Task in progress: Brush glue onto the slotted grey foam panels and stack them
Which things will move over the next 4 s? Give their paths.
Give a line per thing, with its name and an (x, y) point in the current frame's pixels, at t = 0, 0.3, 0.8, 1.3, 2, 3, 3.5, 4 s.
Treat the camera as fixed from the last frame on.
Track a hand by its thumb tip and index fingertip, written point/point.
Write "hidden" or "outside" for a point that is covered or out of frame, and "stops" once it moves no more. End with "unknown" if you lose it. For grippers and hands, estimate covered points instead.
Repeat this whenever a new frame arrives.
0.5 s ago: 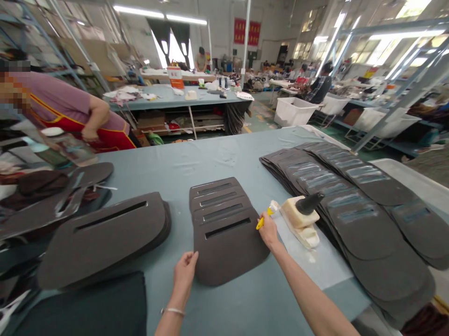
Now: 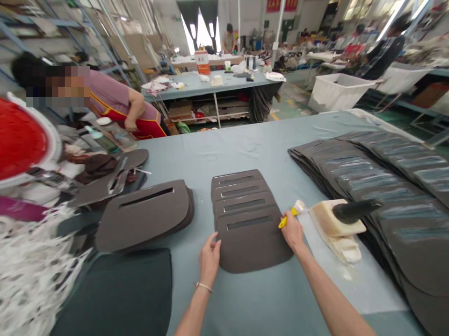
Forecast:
yellow-handled glue brush: (290, 216) (290, 214) (289, 214) (287, 213) (286, 210) (300, 220) (219, 269) (260, 255)
dark green fabric piece: (116, 294) (116, 294) (116, 294) (116, 294) (116, 294) (116, 294) (196, 313) (218, 300)
left hand: (220, 241)/(216, 234) (219, 239)/(217, 234) (220, 240)/(218, 234) (220, 240)/(218, 234) (218, 241)/(218, 234) (162, 288)/(148, 287) (188, 297)/(184, 283) (187, 296)/(184, 296)
right hand: (283, 219)/(284, 218) (283, 219)/(284, 217) (286, 222)/(284, 217) (285, 221)/(282, 215) (282, 219)/(281, 215) (290, 225)/(289, 223) (217, 287)/(213, 283) (255, 265)/(252, 262)

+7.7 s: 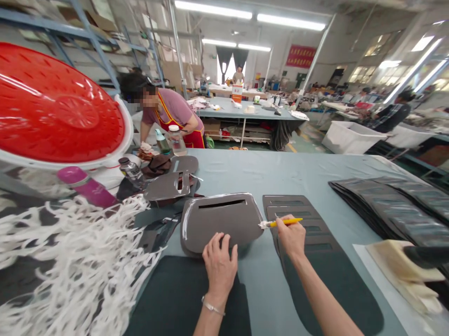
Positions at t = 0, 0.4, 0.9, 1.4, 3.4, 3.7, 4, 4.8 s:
yellow-handled glue brush: (279, 223) (210, 262) (221, 214) (223, 201) (350, 264) (404, 296) (394, 289) (384, 278)
slotted grey foam panel: (222, 222) (222, 222) (222, 222) (222, 222) (281, 287) (335, 306) (336, 300) (338, 295)
left hand: (233, 245)/(231, 236) (195, 227)/(200, 224) (208, 235)/(209, 226) (207, 235)/(209, 225) unknown
right hand: (279, 216)/(278, 221) (214, 265)/(211, 262) (221, 214)/(220, 213) (225, 201)/(224, 201) (341, 262)/(339, 262) (382, 293)/(386, 297) (380, 290)/(381, 290) (372, 282)/(372, 281)

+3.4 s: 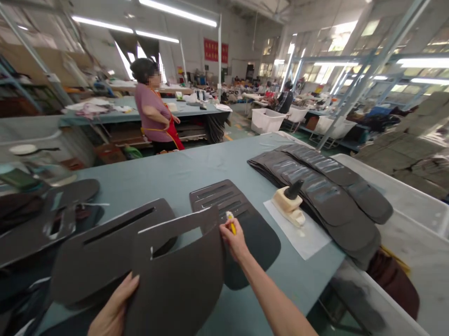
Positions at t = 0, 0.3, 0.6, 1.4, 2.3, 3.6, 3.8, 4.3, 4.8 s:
yellow-handled glue brush: (232, 223) (277, 224) (279, 221) (276, 217) (274, 220) hidden hidden hidden (268, 248)
slotted grey foam panel: (179, 275) (239, 259) (246, 253) (248, 249) (246, 251) hidden hidden (239, 234) (239, 234)
dark green fabric piece: (84, 324) (84, 324) (84, 324) (84, 324) (84, 324) hidden hidden hidden (234, 296)
right hand: (222, 226)/(227, 226) (267, 230)/(270, 230) (273, 226)/(273, 226) (270, 224)/(271, 223) (271, 224)/(270, 223) unknown

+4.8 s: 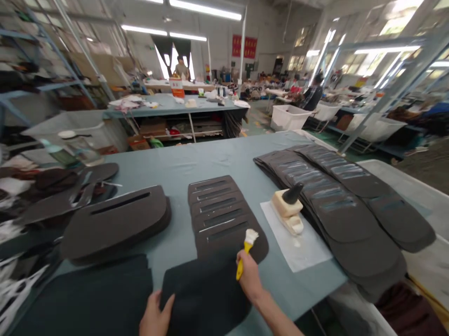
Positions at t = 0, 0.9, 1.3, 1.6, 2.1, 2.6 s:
yellow-handled glue brush: (246, 253) (268, 231) (204, 211) (75, 215) (58, 198) (147, 186)
dark green fabric piece: (207, 294) (233, 270) (213, 244) stops
left hand: (170, 295)/(163, 293) (196, 272)/(196, 264) (119, 256)/(118, 246) (90, 244)/(90, 233) (98, 242)/(99, 232) (96, 242)/(99, 231)
right hand: (239, 266)/(235, 266) (260, 239)/(260, 236) (188, 218)/(193, 209) (61, 221)/(77, 216) (49, 201)/(57, 201) (148, 184)/(151, 188)

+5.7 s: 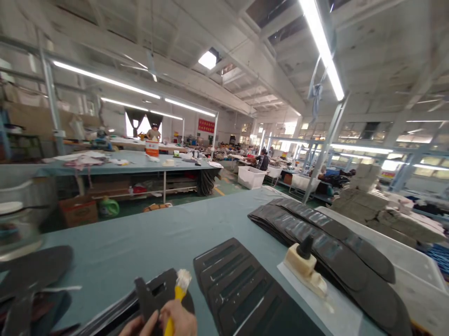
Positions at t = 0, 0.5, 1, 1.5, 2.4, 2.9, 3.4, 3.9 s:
yellow-handled glue brush: hidden (185, 312) (292, 318) (339, 323) (326, 316) stops
slotted grey foam panel: hidden (190, 321) outside outside outside outside stops

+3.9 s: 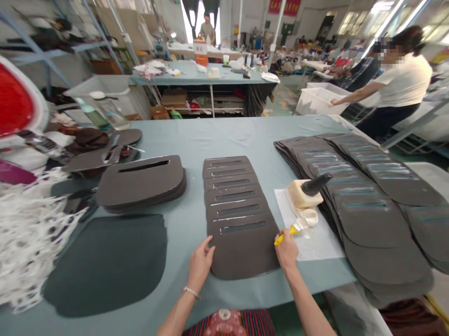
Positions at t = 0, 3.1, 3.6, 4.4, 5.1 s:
yellow-handled glue brush: (289, 232) hidden (295, 245) (346, 233) (235, 206)
slotted grey foam panel: (245, 245) (240, 226) stops
dark green fabric piece: (109, 263) hidden (254, 279) (257, 263) hidden

